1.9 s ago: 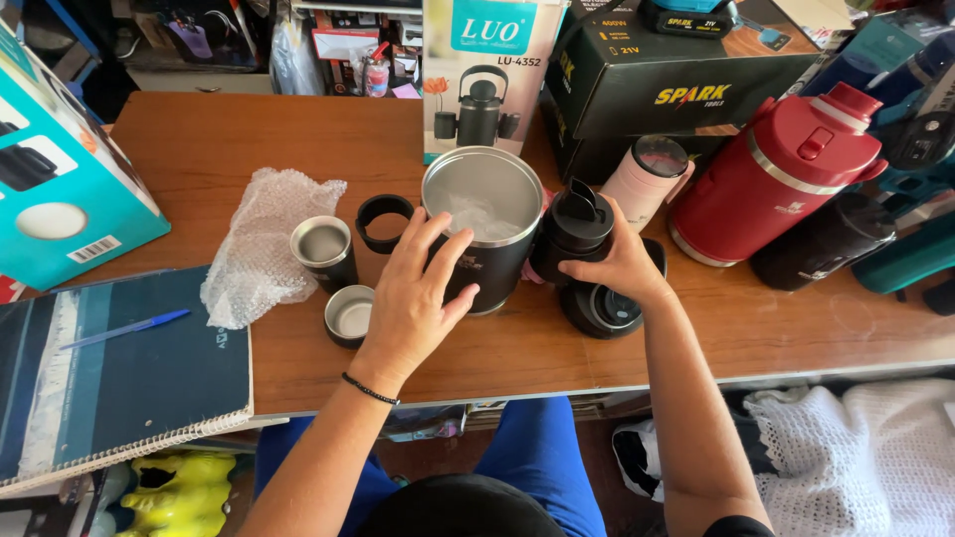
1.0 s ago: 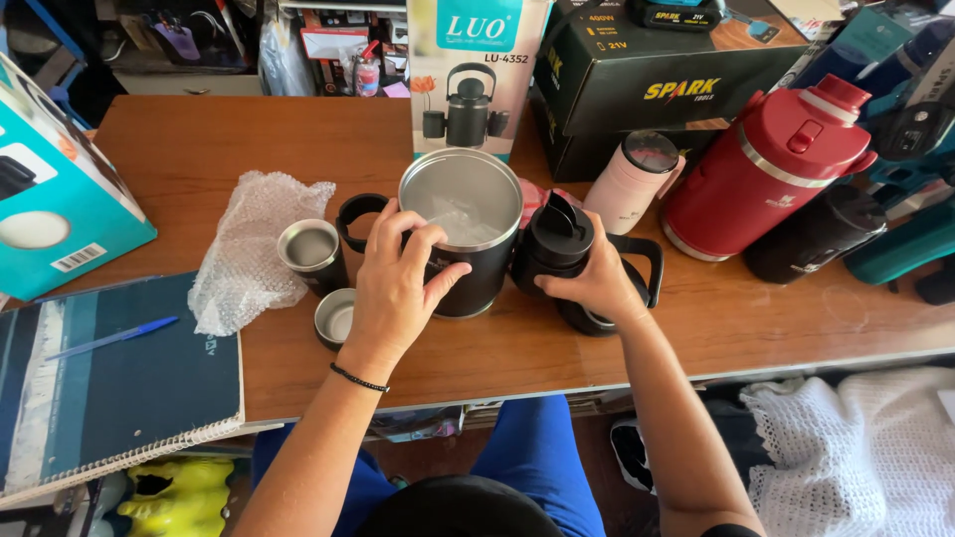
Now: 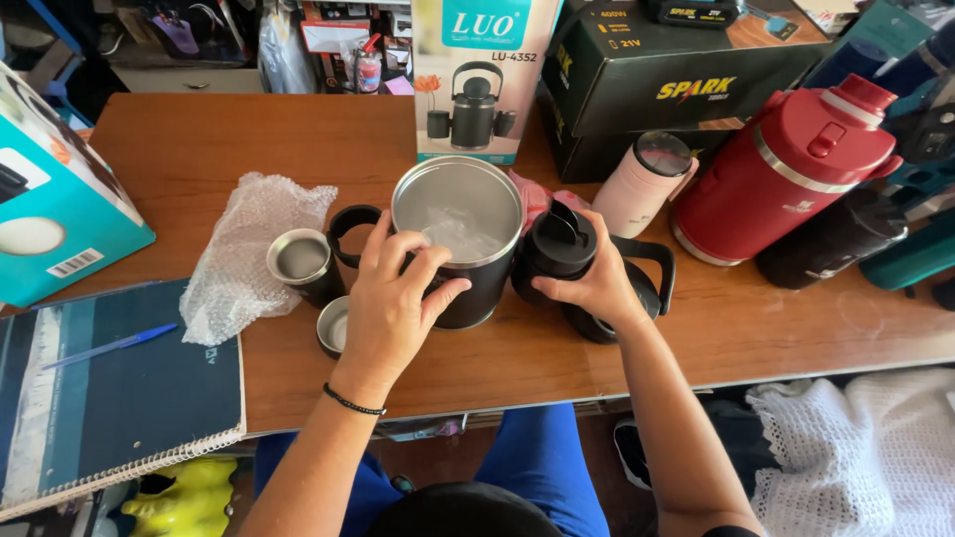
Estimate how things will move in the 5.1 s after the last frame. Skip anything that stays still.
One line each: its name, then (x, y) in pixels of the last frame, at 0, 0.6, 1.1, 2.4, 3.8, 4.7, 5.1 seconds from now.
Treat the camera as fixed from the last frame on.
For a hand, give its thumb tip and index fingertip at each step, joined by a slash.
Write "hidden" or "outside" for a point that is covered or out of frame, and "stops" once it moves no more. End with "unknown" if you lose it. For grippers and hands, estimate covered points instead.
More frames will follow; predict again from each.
left hand: (469, 276)/(443, 256) (468, 273)/(441, 256) (467, 277)/(440, 257) (518, 236)/(511, 179) (520, 232)/(511, 178) (509, 223)/(515, 178) (506, 223)/(512, 177)
right hand: (531, 284)/(566, 211) (532, 286)/(558, 210) (531, 289)/(564, 222) (519, 283)/(570, 216) (520, 289)/(582, 219) (520, 279)/(533, 253) (527, 282)/(568, 249)

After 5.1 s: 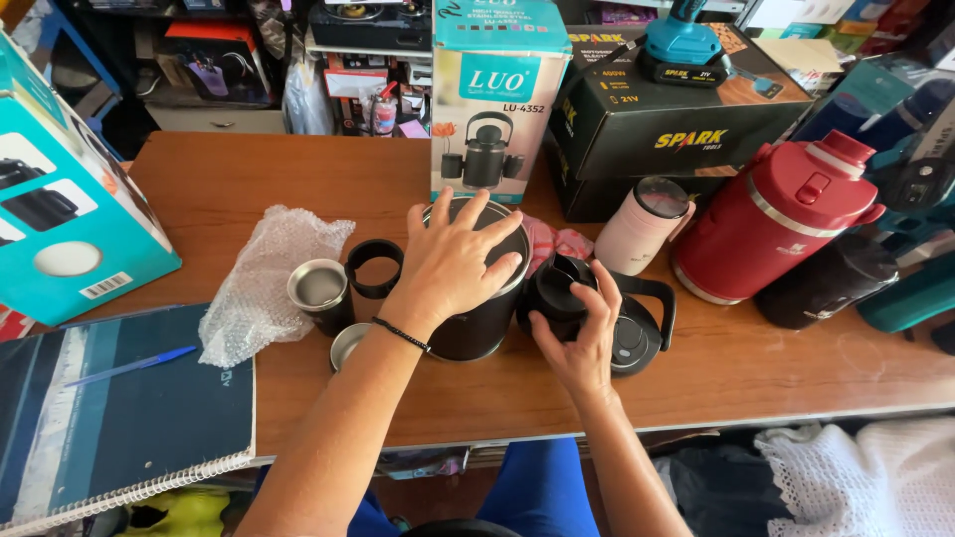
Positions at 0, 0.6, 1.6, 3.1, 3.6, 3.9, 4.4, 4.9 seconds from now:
black steel-lined cup: (321, 294) (321, 294) (321, 294) (321, 294) (321, 294) (318, 295) (274, 272) (341, 231)
small black bowl-shaped cap: (348, 346) (348, 346) (348, 346) (359, 357) (363, 366) stops
left hand: (515, 257)/(521, 215) (516, 260)/(522, 217) (515, 262)/(523, 219) (372, 374)/(359, 354) (382, 388)/(373, 380) (334, 319)/(279, 275) (298, 279)/(216, 224) (369, 246)/(295, 180)
right hand: (533, 313)/(572, 282) (533, 299)/(580, 255) (551, 301)/(566, 244) (505, 391)/(507, 363) stops

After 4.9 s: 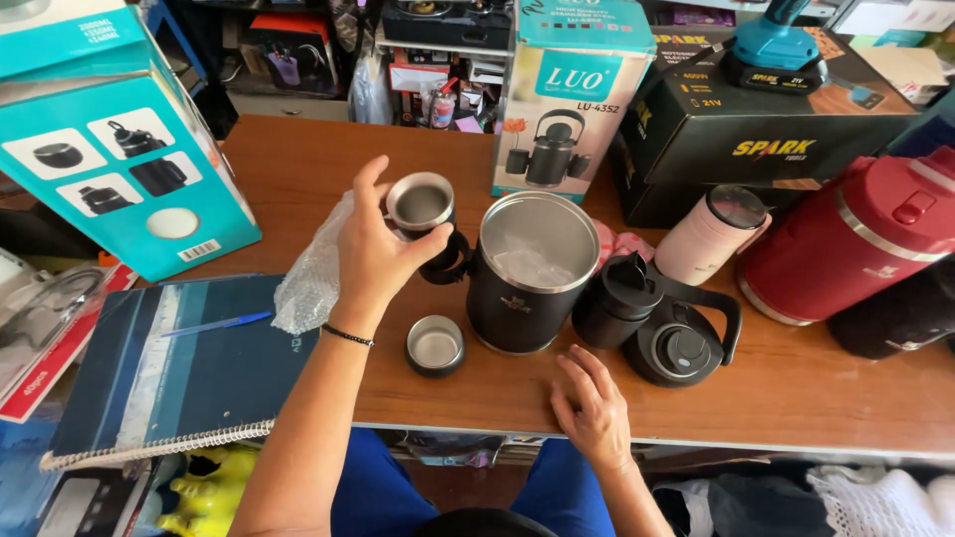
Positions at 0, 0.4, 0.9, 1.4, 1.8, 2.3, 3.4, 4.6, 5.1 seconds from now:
black steel-lined cup: (422, 215) (436, 241) stops
bubble wrap bag: (313, 273) (313, 273) (313, 273) (361, 243) (369, 207) (534, 336) (549, 233) (531, 257) (531, 257)
left hand: (447, 231)/(386, 164) (458, 257)/(412, 195) (418, 242)/(375, 196) (337, 283)/(331, 247) (300, 278)/(301, 251) (502, 382)/(485, 361) (527, 265)/(543, 248) (560, 298)/(540, 226) (526, 308)/(505, 230)
right hand: (561, 383)/(562, 358) (558, 382)/(560, 358) (557, 381)/(558, 358) (556, 381)/(556, 357) (552, 383)/(557, 358) (488, 427)/(528, 361) (499, 306)/(532, 258) (638, 344)/(703, 307) (672, 376)/(723, 353)

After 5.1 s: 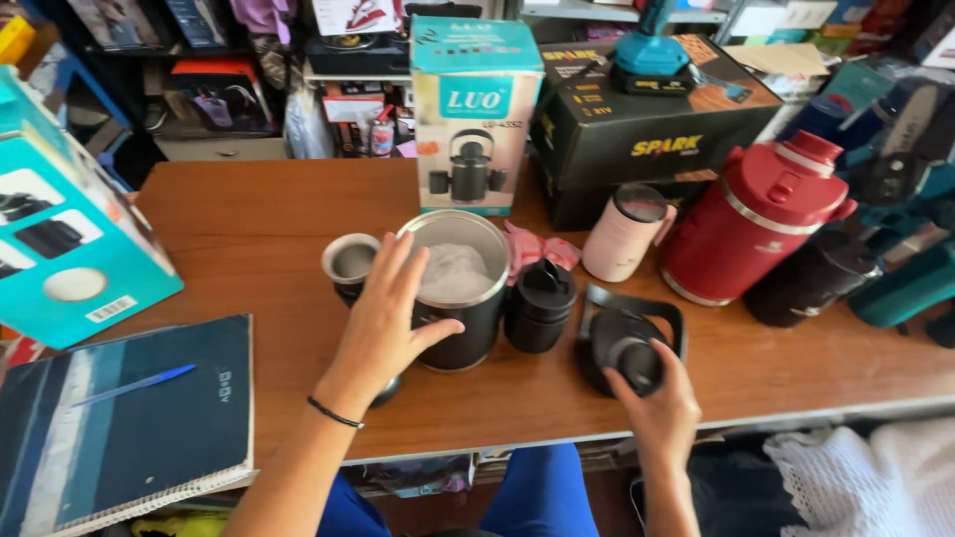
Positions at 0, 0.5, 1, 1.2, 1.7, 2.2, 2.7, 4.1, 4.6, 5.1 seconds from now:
large black steel jug body: (455, 292) (455, 292) (455, 292) (455, 292) (455, 292) (455, 292) (455, 292) (433, 312) (437, 313) (440, 316)
black jug lid with handle: (627, 351) (640, 285) (483, 269) (469, 248) (430, 228) (425, 237) (427, 243) (441, 243) (432, 243) (431, 248)
left hand: (459, 325)/(425, 251) (468, 335)/(429, 264) (459, 369)/(459, 327) (468, 374)/(481, 353) (450, 333)/(455, 316) (458, 345)/(462, 321) (454, 348)/(448, 346) (406, 247)/(393, 225) (440, 309)/(378, 211) (445, 313)/(390, 226)
right hand: (614, 372)/(656, 343) (656, 346)/(744, 300) (490, 334)/(577, 247) (471, 292)/(539, 213) (422, 250)/(458, 184) (428, 263)/(454, 193) (431, 268)/(442, 197) (430, 277)/(486, 205) (428, 262)/(454, 208) (438, 270)/(447, 215)

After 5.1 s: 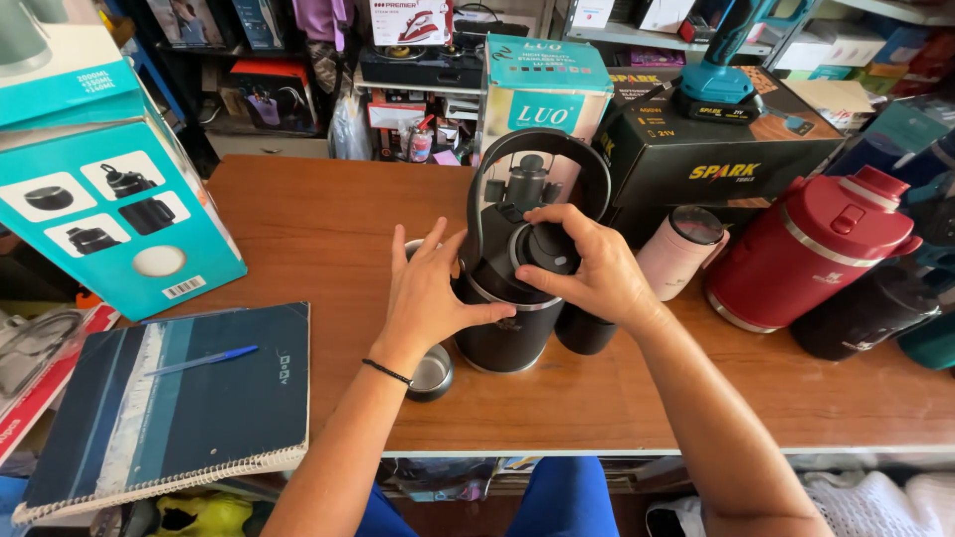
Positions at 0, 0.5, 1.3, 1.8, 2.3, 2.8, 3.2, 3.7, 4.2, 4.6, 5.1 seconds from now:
large black steel jug body: (506, 318) (517, 325) (516, 323) (516, 323) (512, 330) (514, 322) (516, 321) (514, 327) (526, 320) (522, 330) (522, 330)
black jug lid with handle: (521, 251) (529, 252) (529, 253) (528, 252) (524, 257) (520, 252) (521, 249) (519, 251) (552, 262) stops
left hand: (519, 314)/(468, 229) (546, 329)/(448, 214) (547, 319)/(445, 227) (550, 319)/(448, 229) (549, 321)/(454, 226) (544, 314)/(429, 228) (546, 310)/(432, 226) (547, 320)/(435, 228) (553, 324)/(445, 226) (532, 331)/(441, 242) (491, 408)/(477, 380)
right hand: (520, 273)/(534, 222) (508, 256)/(536, 221) (522, 260)/(538, 229) (532, 264)/(537, 233) (514, 257)/(532, 231) (508, 262)/(522, 218) (516, 254)/(515, 224) (503, 244)/(527, 231) (578, 364)/(596, 334) (586, 371)/(610, 349) (584, 308)/(577, 279)

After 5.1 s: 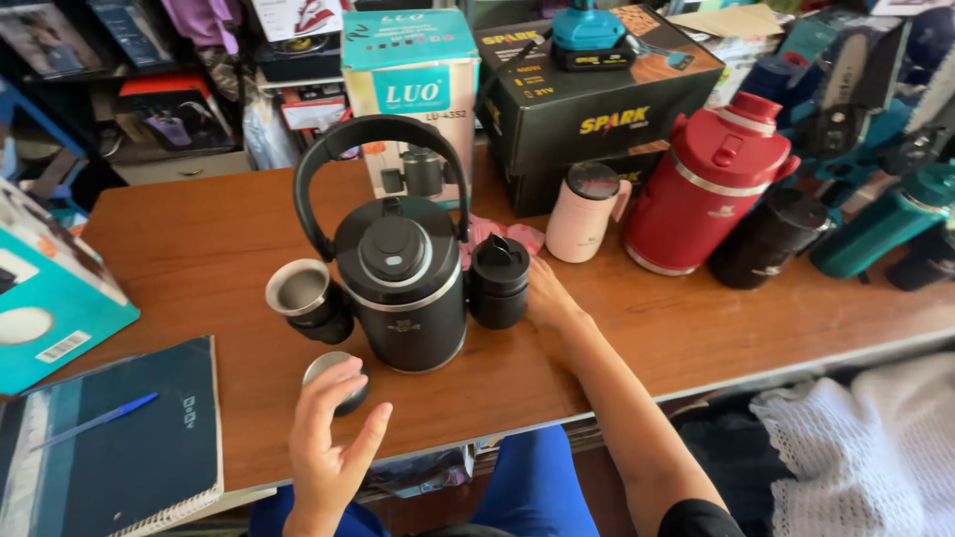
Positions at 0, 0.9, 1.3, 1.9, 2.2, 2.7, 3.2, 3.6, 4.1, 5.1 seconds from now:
small black bowl-shaped cap: (336, 382) (336, 382) (336, 382) (336, 382) (336, 382) (348, 382) (342, 285) (414, 241) (422, 243) (443, 307)
pink cloth: (500, 234) (455, 411) (222, 419) (93, 457) stops
left hand: (384, 406)/(362, 381) (428, 485)/(420, 400) (230, 469)/(205, 445) (312, 380)/(275, 358) (379, 407)/(301, 369) (374, 403)/(315, 361) (361, 332)/(320, 255) (407, 287)/(428, 190) (416, 295)/(430, 200) (456, 269)/(437, 270)
right hand: (494, 281)/(484, 252) (490, 429)/(489, 429) (407, 460)/(394, 436) (471, 385)/(477, 346) (452, 396)/(450, 355) (454, 397)/(452, 358) (452, 396)/(452, 360) (452, 397)/(454, 362) (451, 398)/(451, 364) (437, 376)/(470, 315)

